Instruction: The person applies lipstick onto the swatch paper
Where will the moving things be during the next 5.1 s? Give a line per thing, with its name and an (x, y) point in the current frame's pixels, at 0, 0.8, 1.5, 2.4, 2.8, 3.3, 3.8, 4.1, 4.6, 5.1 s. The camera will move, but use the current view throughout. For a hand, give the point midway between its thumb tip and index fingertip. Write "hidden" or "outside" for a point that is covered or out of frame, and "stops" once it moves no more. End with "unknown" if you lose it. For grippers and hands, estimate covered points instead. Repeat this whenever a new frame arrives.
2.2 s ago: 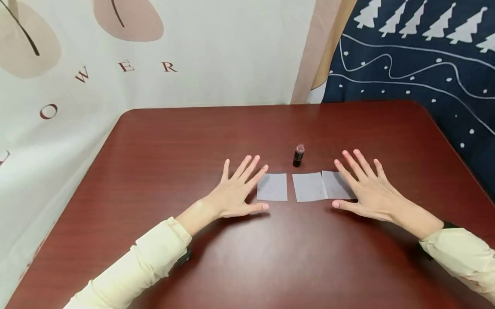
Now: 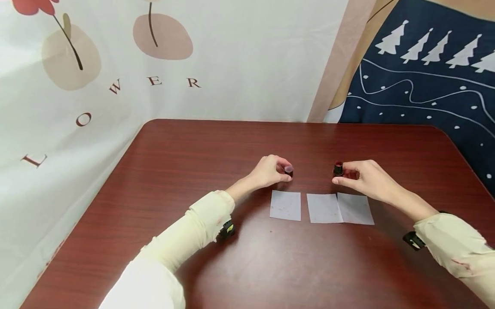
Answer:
black lipstick tube: (339, 171) (332, 156) (323, 170) (316, 171) (311, 172) (305, 175) (296, 188) (295, 187) (293, 189) (293, 190)
left hand: (285, 175) (302, 157) (314, 159) (307, 163) (303, 165) (287, 178) (271, 205) stops
right hand: (332, 183) (322, 171) (320, 178) (313, 177) (308, 179) (306, 181) (290, 191) (288, 189) stops

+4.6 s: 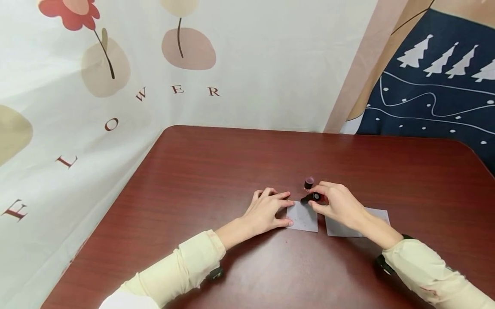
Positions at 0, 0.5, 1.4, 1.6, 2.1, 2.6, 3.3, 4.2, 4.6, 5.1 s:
black lipstick tube: (311, 198) (310, 199) (311, 204) (311, 205) (311, 207) (311, 209) (311, 210) (309, 214) stops
right hand: (302, 199) (302, 199) (302, 206) (302, 207) (302, 208) (302, 209) (301, 212) (300, 216) stops

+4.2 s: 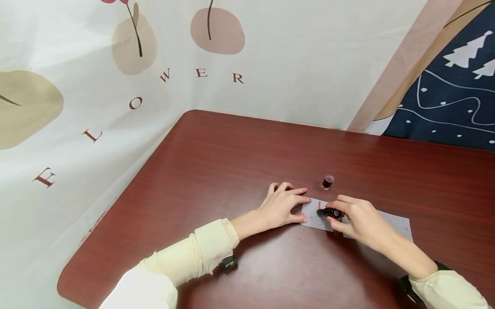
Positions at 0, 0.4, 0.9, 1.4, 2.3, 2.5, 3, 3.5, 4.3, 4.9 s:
black lipstick tube: (330, 213) (330, 214) (330, 215) (329, 217) (330, 219) (329, 220) (329, 222) (328, 224) stops
right hand: (321, 214) (321, 214) (320, 216) (321, 217) (320, 220) (320, 221) (321, 224) (319, 225) stops

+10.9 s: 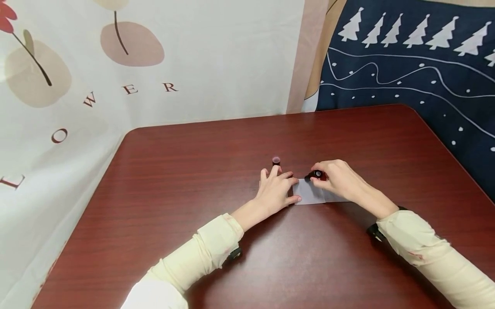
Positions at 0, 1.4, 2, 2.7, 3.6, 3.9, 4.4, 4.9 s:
black lipstick tube: (314, 175) (315, 178) (315, 180) (315, 182) (316, 183) (316, 185) stops
right hand: (305, 177) (305, 180) (305, 181) (306, 183) (306, 185) (307, 186) stops

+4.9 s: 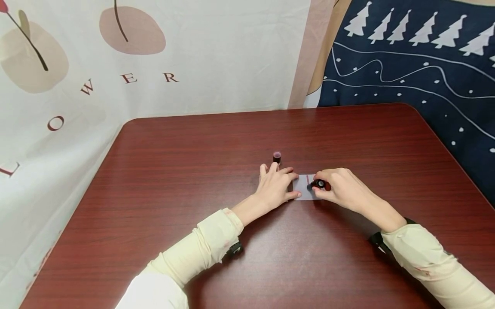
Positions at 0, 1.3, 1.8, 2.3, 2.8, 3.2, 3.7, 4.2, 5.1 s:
black lipstick tube: (317, 184) (319, 189) (319, 190) (320, 192) (321, 190) (321, 191) (320, 192) (321, 192) (321, 196)
right hand: (309, 186) (309, 192) (309, 193) (310, 195) (311, 193) (311, 193) (311, 196) (312, 195) (313, 200)

